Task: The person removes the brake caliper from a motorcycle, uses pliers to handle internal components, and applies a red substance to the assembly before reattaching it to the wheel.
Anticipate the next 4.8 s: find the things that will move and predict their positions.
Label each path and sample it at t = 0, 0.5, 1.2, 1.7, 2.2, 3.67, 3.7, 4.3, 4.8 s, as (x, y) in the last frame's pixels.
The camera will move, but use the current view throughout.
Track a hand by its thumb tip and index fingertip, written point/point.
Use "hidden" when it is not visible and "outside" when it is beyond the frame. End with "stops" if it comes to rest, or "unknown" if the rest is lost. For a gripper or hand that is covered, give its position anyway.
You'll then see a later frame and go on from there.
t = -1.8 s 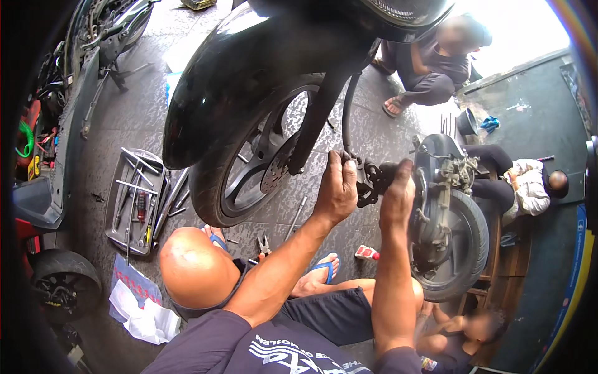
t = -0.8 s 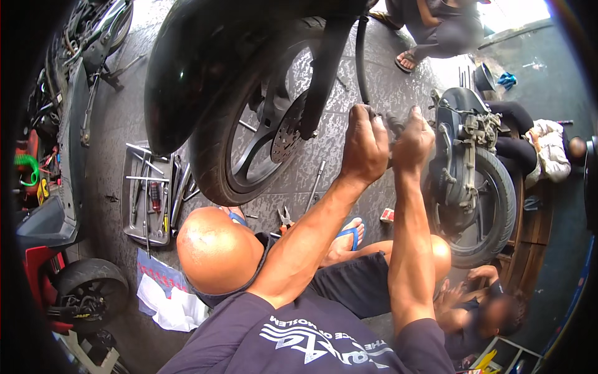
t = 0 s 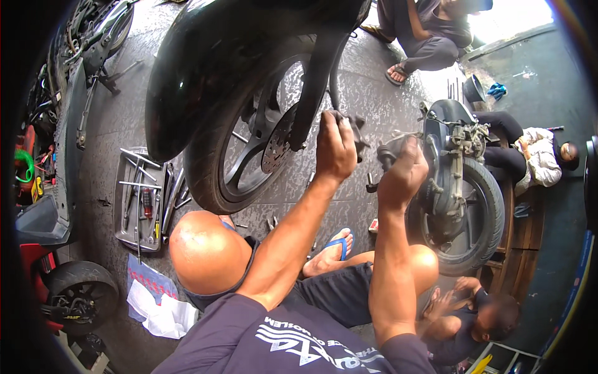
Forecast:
black brake caliper body: (352, 136) (326, 120) (319, 105) (314, 94) stops
caliper bracket with slide pins: (382, 168) (417, 200) (381, 256) (379, 259) (374, 255) (361, 242) (360, 241) (362, 235) (363, 234)
small metal retaining clip: hidden hidden (375, 258) hidden hidden hidden hidden hidden (357, 233)
left hand: (344, 119)/(342, 120) (347, 127)/(344, 125) (368, 265)/(372, 254) (366, 266)/(370, 255) (362, 262)/(367, 251) (354, 246)/(351, 239) (354, 245)/(351, 238) (353, 241)/(350, 235) (354, 235)/(352, 232)
right hand: (413, 136)/(393, 151) (451, 173)/(432, 177) (417, 234)/(392, 240) (417, 237)/(390, 242) (404, 227)/(383, 242) (375, 237)/(373, 228) (372, 239)/(373, 228) stops

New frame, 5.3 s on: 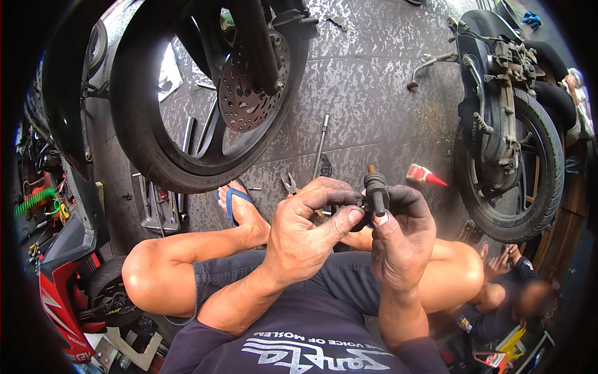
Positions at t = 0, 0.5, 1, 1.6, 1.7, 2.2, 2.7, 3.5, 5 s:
caliper bracket with slide pins: (373, 201) (376, 205) (369, 201) (358, 213) (358, 211) (372, 213) (357, 221) (349, 226) (356, 229)
small metal retaining clip: (364, 207) (365, 209) hidden hidden hidden (377, 191) (372, 197) (363, 208) (373, 213)
left hand: (357, 215)/(358, 202) (359, 223)/(357, 205) (361, 215)/(357, 199) (356, 206)/(355, 198) (356, 201)/(354, 196) (344, 190)/(351, 171) (347, 192)/(364, 179) (343, 194)/(359, 195) (351, 206)/(368, 201)
right hand: (378, 212)/(385, 193) (380, 218)/(389, 193) (378, 215)/(381, 187) (375, 206)/(370, 181) (374, 202)/(369, 176) (384, 203)/(370, 171) (367, 209)/(356, 196) (367, 214)/(371, 202) (380, 219)/(384, 211)

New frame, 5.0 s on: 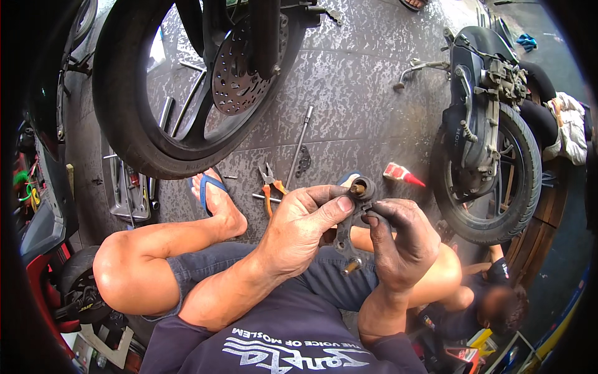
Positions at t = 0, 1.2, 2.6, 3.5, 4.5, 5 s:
caliper bracket with slide pins: (348, 224) (349, 219) (347, 218) (348, 212) stops
left hand: (344, 201)/(359, 197) (345, 196)/(358, 190) (345, 193)/(357, 198) (344, 187)/(359, 182) stops
right hand: (371, 215)/(378, 207) (374, 209)/(376, 200) (375, 206)/(380, 196) (374, 194)/(374, 185) (367, 196)/(363, 193) (369, 199)/(369, 186)

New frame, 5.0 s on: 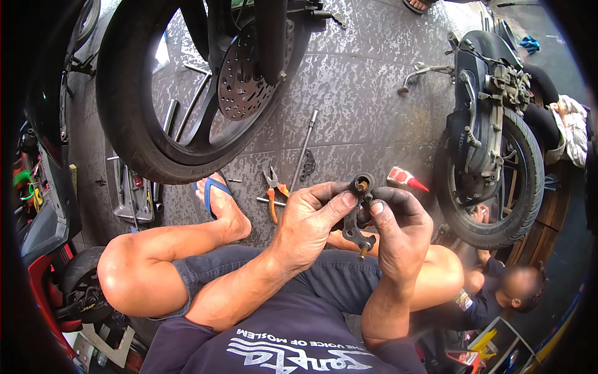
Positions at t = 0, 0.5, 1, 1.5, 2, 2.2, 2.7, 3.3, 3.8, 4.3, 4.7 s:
left hand: (349, 195)/(362, 187) (351, 193)/(363, 190) (350, 194)/(362, 192) (349, 199)/(362, 194) (350, 195)/(363, 189) (351, 194)/(365, 186) (348, 200)/(361, 182) (340, 200)/(354, 178) (345, 197)/(361, 181) (354, 194)/(367, 186) (354, 195)/(365, 189)
right hand: (374, 206)/(375, 193) (371, 207)/(376, 198) (373, 210)/(377, 199) (371, 209)/(375, 200) (371, 207)/(377, 198) (368, 210)/(379, 196) (360, 219)/(385, 203) (362, 222)/(389, 204) (367, 217)/(394, 200) (377, 209)/(388, 196) (379, 208)/(388, 198)

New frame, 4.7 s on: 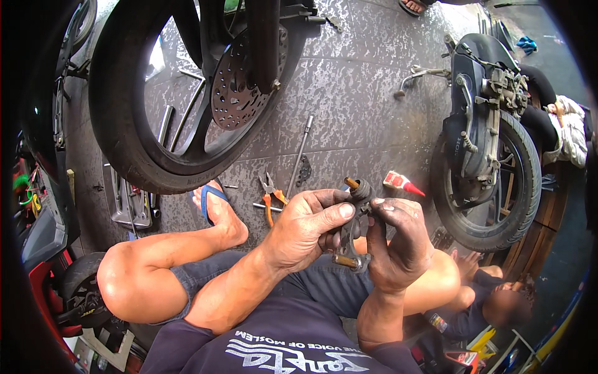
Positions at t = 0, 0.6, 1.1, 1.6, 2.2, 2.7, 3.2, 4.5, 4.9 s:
caliper bracket with slide pins: (349, 224) (350, 221) (352, 226) (352, 232) (352, 228) (349, 220) (344, 217) (350, 201) (350, 200)
left hand: (348, 205)/(359, 198) (347, 199)/(357, 197) (348, 208)/(357, 196) (353, 213)/(359, 203) (350, 206)/(359, 198) (346, 198)/(360, 203) (340, 199)/(350, 204) (343, 214)/(347, 209) (342, 214)/(343, 209)
right hand: (373, 217)/(382, 209) (371, 214)/(381, 200) (369, 217)/(376, 208) (369, 224)/(374, 219) (373, 217)/(378, 208) (370, 216)/(373, 202) (362, 217)/(365, 202) (370, 216)/(363, 219) (372, 215)/(366, 221)

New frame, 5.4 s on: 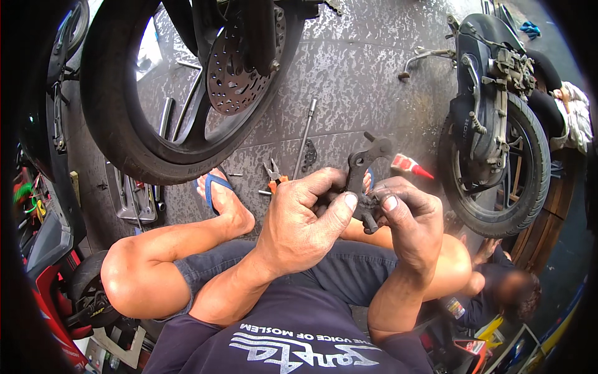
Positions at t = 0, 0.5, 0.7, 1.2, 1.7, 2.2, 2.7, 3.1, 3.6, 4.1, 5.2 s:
caliper bracket with slide pins: (359, 181) (362, 182) (363, 182) (363, 178) (358, 177) (366, 180) (368, 183) (371, 185) (365, 179) (368, 181) (363, 177)
left hand: (350, 199)/(355, 191) (350, 200)/(353, 193) (351, 202)/(356, 192) (352, 199)/(355, 191) (347, 195)/(349, 194) (351, 196)/(357, 180) (354, 201)/(359, 198) (356, 201)/(356, 205) (352, 194)/(354, 200) (355, 194)/(356, 198) (350, 189)/(357, 189)
right hand: (383, 200)/(375, 203) (379, 210)/(373, 199) (375, 212)/(374, 197) (375, 210)/(381, 199) (376, 209)/(375, 196) (380, 209)/(389, 203) (378, 207)/(381, 197) (377, 208)/(378, 197) (374, 213)/(378, 198) (375, 210)/(377, 198) (374, 211)/(372, 197)

